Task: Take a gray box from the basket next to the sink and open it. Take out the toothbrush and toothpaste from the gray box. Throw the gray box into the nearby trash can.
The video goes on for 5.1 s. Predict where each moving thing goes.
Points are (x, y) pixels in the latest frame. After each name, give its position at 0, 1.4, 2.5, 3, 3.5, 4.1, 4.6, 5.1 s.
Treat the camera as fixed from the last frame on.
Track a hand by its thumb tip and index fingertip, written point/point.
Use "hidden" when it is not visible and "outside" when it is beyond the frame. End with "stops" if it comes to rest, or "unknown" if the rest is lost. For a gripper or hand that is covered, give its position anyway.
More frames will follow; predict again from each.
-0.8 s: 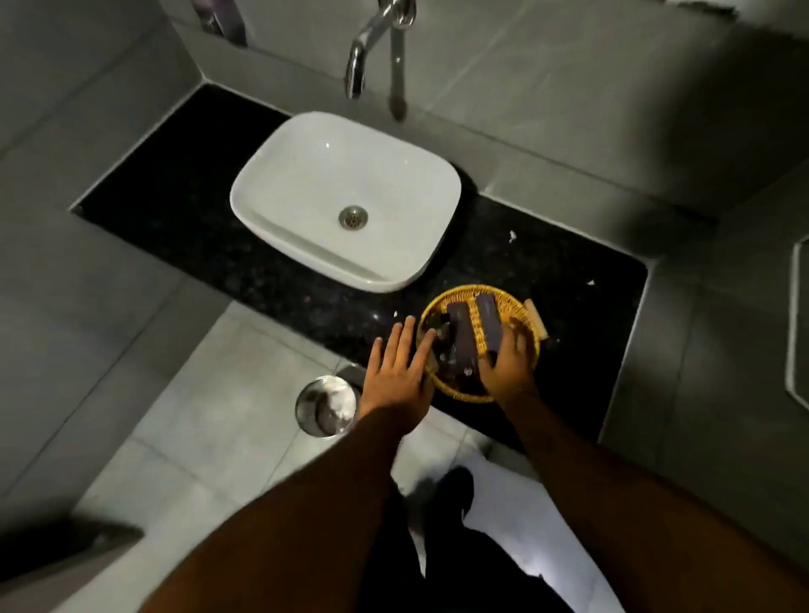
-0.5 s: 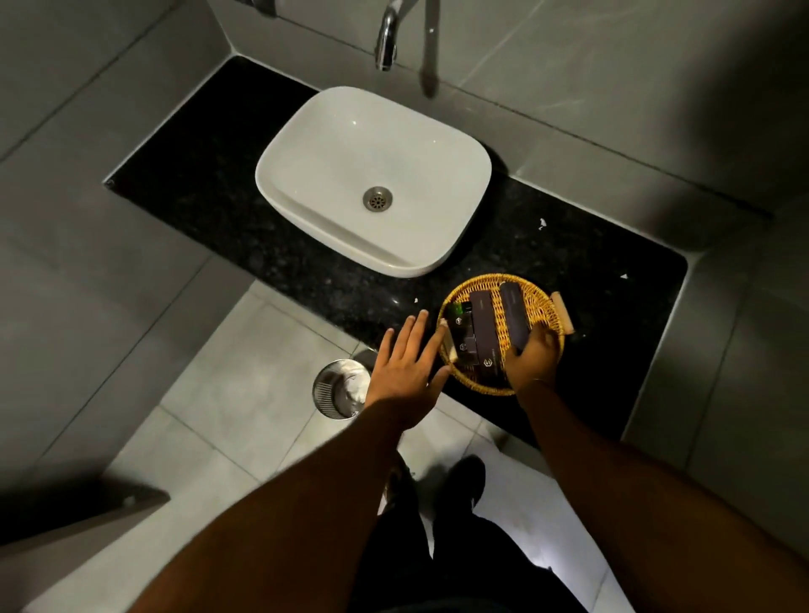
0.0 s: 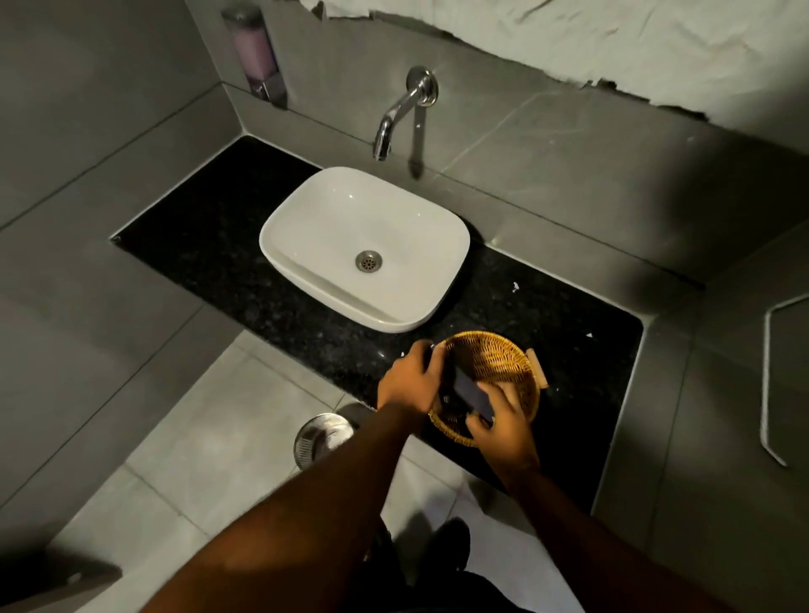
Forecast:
gray box: (465, 388) (432, 375) (391, 396) (364, 394) (363, 403) (377, 435) (309, 478) (259, 459)
white toothbrush: hidden hidden hidden hidden hidden (438, 437) (414, 430) (404, 430)
small toothpaste tube: hidden hidden hidden (449, 416) (456, 423) (454, 432) (433, 414) (423, 415)
left hand: (443, 347)/(434, 345) (421, 345)/(426, 360) (433, 416)/(414, 387) (412, 406)/(410, 389) (413, 407)/(413, 389) (391, 444)/(399, 421) (339, 451)/(335, 442) (283, 453)/(273, 449)
right hand: (473, 420)/(479, 391) (425, 384)/(438, 372) (431, 387)/(424, 391) (435, 385)/(425, 395) (442, 413)/(432, 407) (450, 430)/(448, 424) (436, 416)/(434, 411) (425, 416)/(424, 411)

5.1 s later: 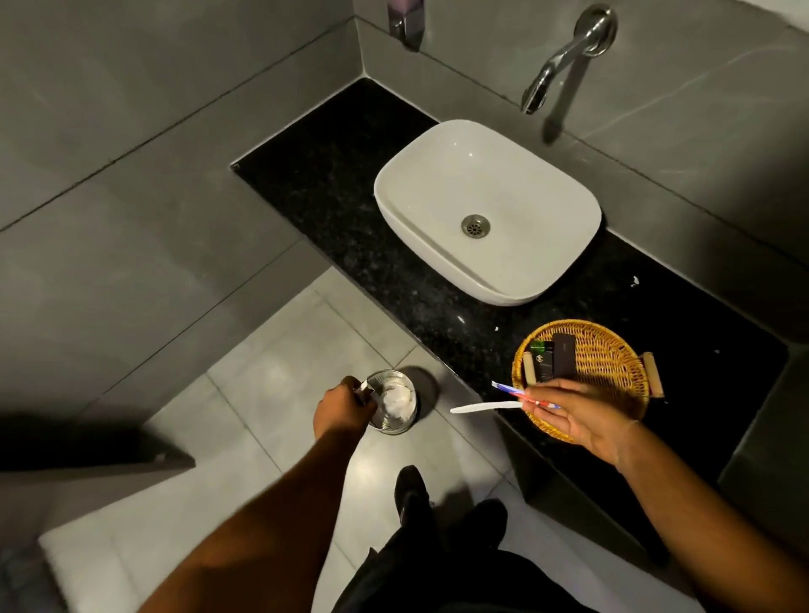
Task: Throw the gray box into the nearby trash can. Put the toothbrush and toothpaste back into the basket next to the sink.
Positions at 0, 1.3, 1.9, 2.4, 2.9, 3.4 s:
gray box: (354, 399) (410, 383) hidden hidden hidden hidden
white toothbrush: (501, 406) (580, 392) (617, 375) (609, 387) stops
small toothpaste tube: (525, 396) (567, 384) (564, 374) (586, 374) (589, 379) (594, 378)
left hand: (373, 400)/(363, 393) (576, 384)/(574, 389) (564, 377)/(560, 376) (586, 386)/(585, 382) (589, 382)/(586, 387) (591, 373)/(587, 382)
right hand: (528, 397)/(524, 392) (575, 387)/(579, 384) (627, 353)/(628, 349) (619, 357)/(613, 361) (612, 374)/(606, 379) (615, 385)/(610, 388)

